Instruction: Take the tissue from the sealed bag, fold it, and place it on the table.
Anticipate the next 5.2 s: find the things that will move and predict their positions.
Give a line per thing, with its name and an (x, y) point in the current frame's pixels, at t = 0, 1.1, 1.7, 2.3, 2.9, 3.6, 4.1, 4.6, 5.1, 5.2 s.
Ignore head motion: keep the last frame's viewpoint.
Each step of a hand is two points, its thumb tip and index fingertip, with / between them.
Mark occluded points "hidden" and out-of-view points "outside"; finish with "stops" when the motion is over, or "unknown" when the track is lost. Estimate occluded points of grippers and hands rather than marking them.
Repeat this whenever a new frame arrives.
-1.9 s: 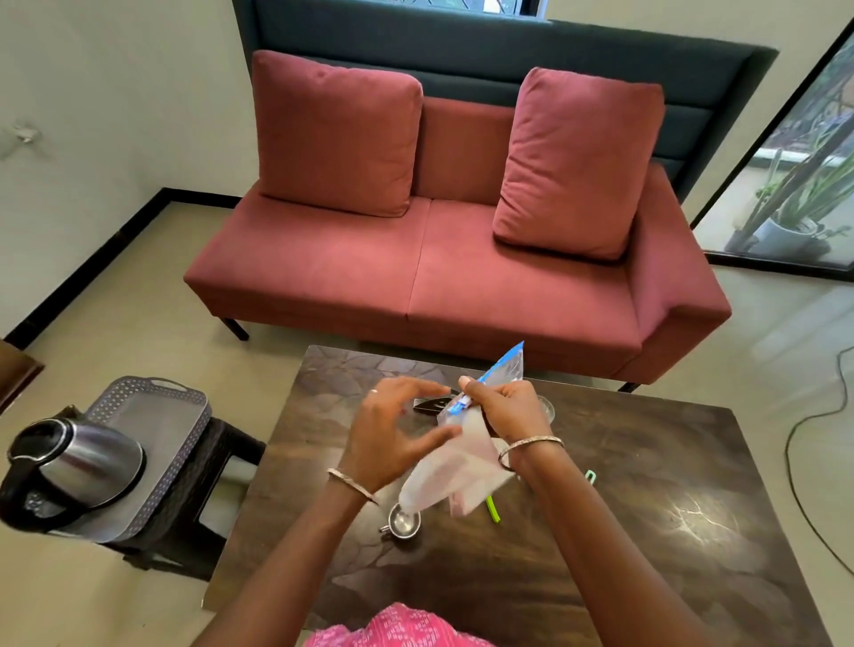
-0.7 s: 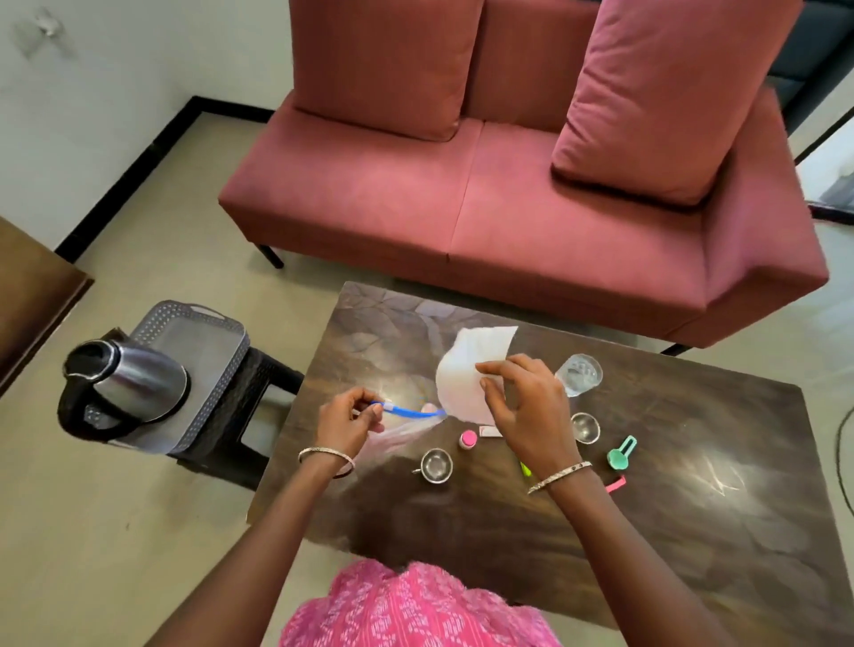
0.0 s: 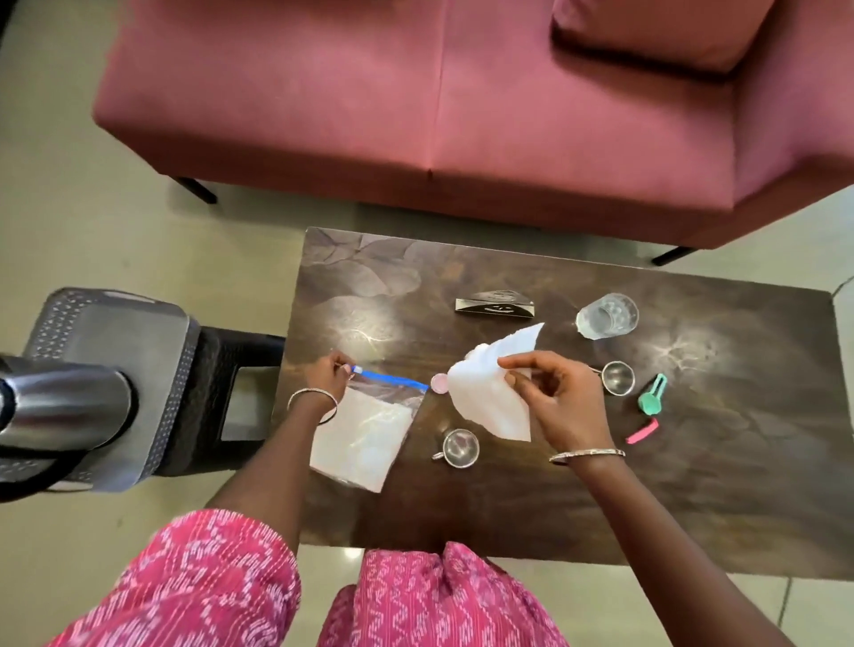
clear zip bag with blue seal: (366, 430) (392, 431) stops
white tissue: (491, 384) (550, 408) (677, 463) (792, 475) (794, 473) (728, 443) (660, 414) (637, 389) (593, 376) (576, 392)
left hand: (345, 371)/(347, 373) (489, 377)/(493, 363) (594, 410)/(577, 395) (651, 447)/(644, 433) (601, 420)/(635, 421) (590, 404)/(561, 385) (554, 366)/(526, 342) (521, 335)/(509, 319) (498, 336)/(502, 315) (489, 349)/(494, 329)
right hand: (511, 377)/(501, 364) (596, 406)/(592, 369) (701, 477)/(668, 426) (834, 461)/(805, 429) outside (808, 367)/(798, 357) (749, 315)/(689, 330) (725, 336)/(718, 320) (675, 314)/(665, 317) (640, 335)/(628, 330)

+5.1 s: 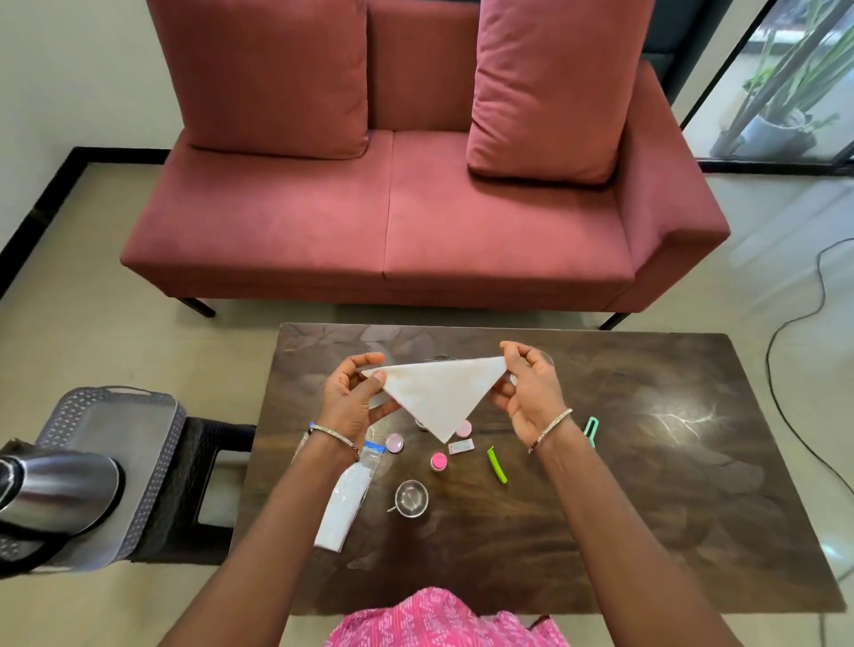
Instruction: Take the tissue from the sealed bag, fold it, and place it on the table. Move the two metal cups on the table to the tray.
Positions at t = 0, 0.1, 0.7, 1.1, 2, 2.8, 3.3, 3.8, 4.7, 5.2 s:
white tissue: (443, 392) (438, 409) (437, 387) (438, 375) (437, 379) (441, 369) stops
small steel cup: (545, 427) (545, 427) (545, 427) (545, 427) (545, 427) (545, 427) (545, 427) (545, 427) (545, 426) (522, 457)
left hand: (383, 376)/(384, 361) (383, 389)/(386, 374) (397, 368)/(390, 364) (404, 364)/(400, 362) (402, 374)/(400, 377) (378, 410)/(381, 411) (352, 479)/(355, 478) (413, 525)/(389, 481) (429, 509)/(394, 482) (424, 508)/(385, 485)
right hand: (501, 345)/(499, 349) (477, 362)/(484, 365) (474, 377)/(472, 379) (468, 365)/(471, 366) (471, 376)/(473, 376) (473, 421)/(470, 422) (449, 481)/(445, 480) (477, 528)/(473, 528) (537, 444)/(553, 410) (510, 477)/(520, 441)

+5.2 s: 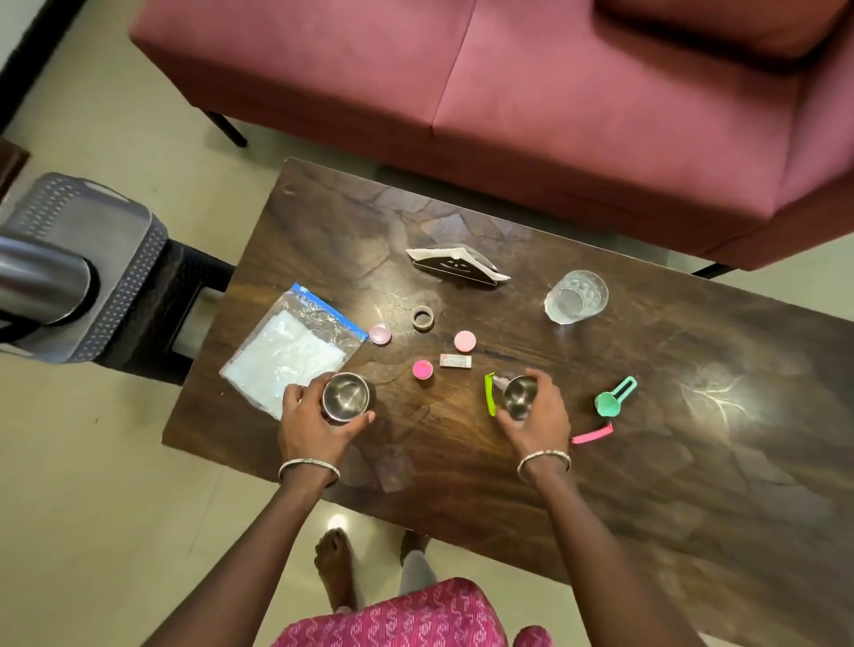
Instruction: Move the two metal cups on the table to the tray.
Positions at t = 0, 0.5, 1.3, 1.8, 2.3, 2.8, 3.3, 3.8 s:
small steel cup: (346, 398) (208, 459) outside outside outside (52, 197) (58, 200) (50, 204)
small steel cup: (519, 396) (337, 499) (13, 408) (7, 253) (24, 192) (74, 214) (83, 216) (83, 213)
left hand: (373, 418)/(335, 378) (240, 480)/(201, 436) outside outside outside (49, 202)/(22, 186) (56, 212)/(23, 190) (26, 224)/(21, 206)
right hand: (495, 414)/(524, 377) (312, 530)/(341, 474) outside outside (29, 215)/(9, 172) (79, 224)/(61, 196) (96, 222)/(73, 194) (74, 233)/(98, 210)

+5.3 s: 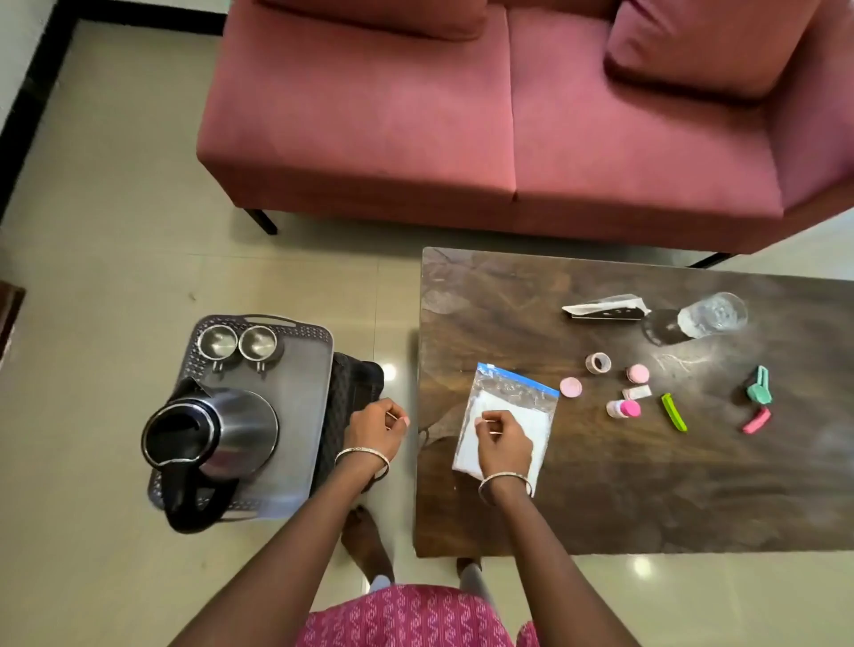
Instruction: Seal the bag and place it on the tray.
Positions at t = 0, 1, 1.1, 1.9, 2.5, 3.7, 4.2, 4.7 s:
clear zip bag with blue seal: (511, 416) (504, 444) (505, 441) (588, 380) (623, 431) (501, 454) (357, 454) (300, 376)
left hand: (403, 421)/(404, 425) (491, 385)/(489, 387) (492, 380)/(494, 386) (622, 350)/(620, 353) (661, 424)/(651, 430) (430, 474)/(435, 461) (200, 446)/(200, 434) (199, 385)/(190, 355)
right hand: (482, 420)/(483, 421) (545, 426)/(549, 425) (550, 425)/(556, 424) (684, 349)/(686, 327) (790, 413)/(786, 413) (665, 440)/(636, 422) (418, 417)/(427, 368) (327, 389)/(327, 352)

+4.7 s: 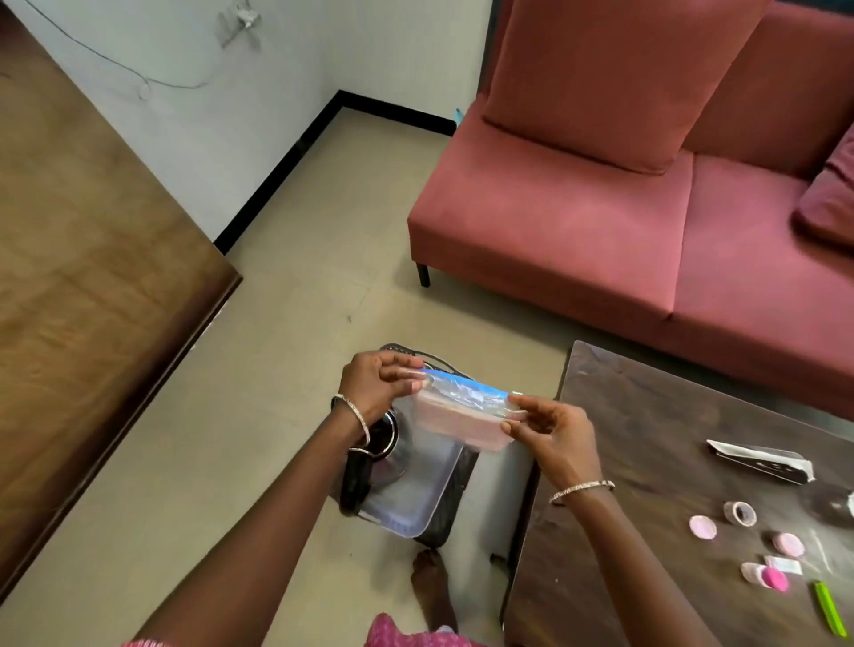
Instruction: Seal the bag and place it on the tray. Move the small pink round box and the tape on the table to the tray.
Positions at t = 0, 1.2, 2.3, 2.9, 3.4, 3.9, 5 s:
clear zip bag with blue seal: (463, 410) (398, 389) stops
small round pink box: (702, 527) (702, 527) (702, 527) (702, 527) (702, 527) (702, 527) (708, 582)
small round pink box: (789, 544) (789, 544) (789, 544) (789, 544) (789, 544) (789, 544) (809, 619)
left hand: (415, 391)/(415, 368) (368, 354)/(365, 354) (456, 448)/(465, 447) (741, 624)/(756, 627) (758, 624)/(770, 621) (722, 550)/(711, 524) (724, 600)/(697, 575)
right hand: (504, 427)/(510, 398) (429, 390)/(429, 383) (533, 490)/(530, 475) outside outside (823, 581)/(819, 565) (787, 623)/(811, 605)

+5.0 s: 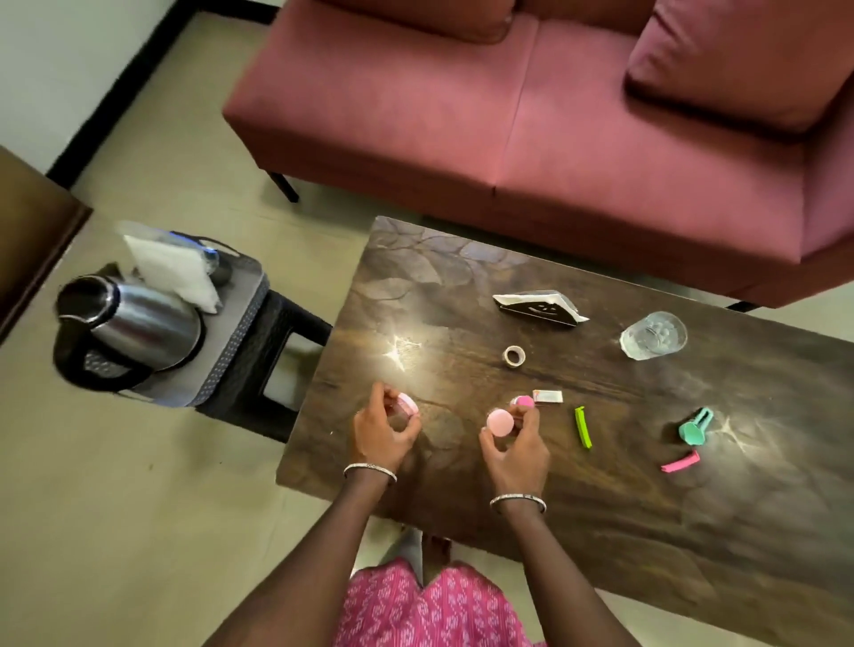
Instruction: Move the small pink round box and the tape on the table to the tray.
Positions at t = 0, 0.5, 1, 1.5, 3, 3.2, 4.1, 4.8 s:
small round pink box: (406, 404) (292, 460) (170, 359) (188, 295) (214, 279) stops
small round pink box: (500, 423) (411, 460) (280, 405) (210, 304) (229, 282) stops
left hand: (421, 418)/(397, 400) (300, 476)/(283, 448) (170, 367)/(151, 352) (176, 296)/(171, 279) (194, 284)/(199, 274) (191, 295)/(198, 293) (384, 404)/(389, 395) (527, 429)/(517, 399)
right hand: (484, 431)/(508, 411) (390, 484)/(407, 458) (255, 418)/(268, 401) (192, 308)/(203, 298) (236, 302)/(241, 299) (247, 317)/(246, 319) (462, 438)/(463, 443) (573, 410)/(572, 410)

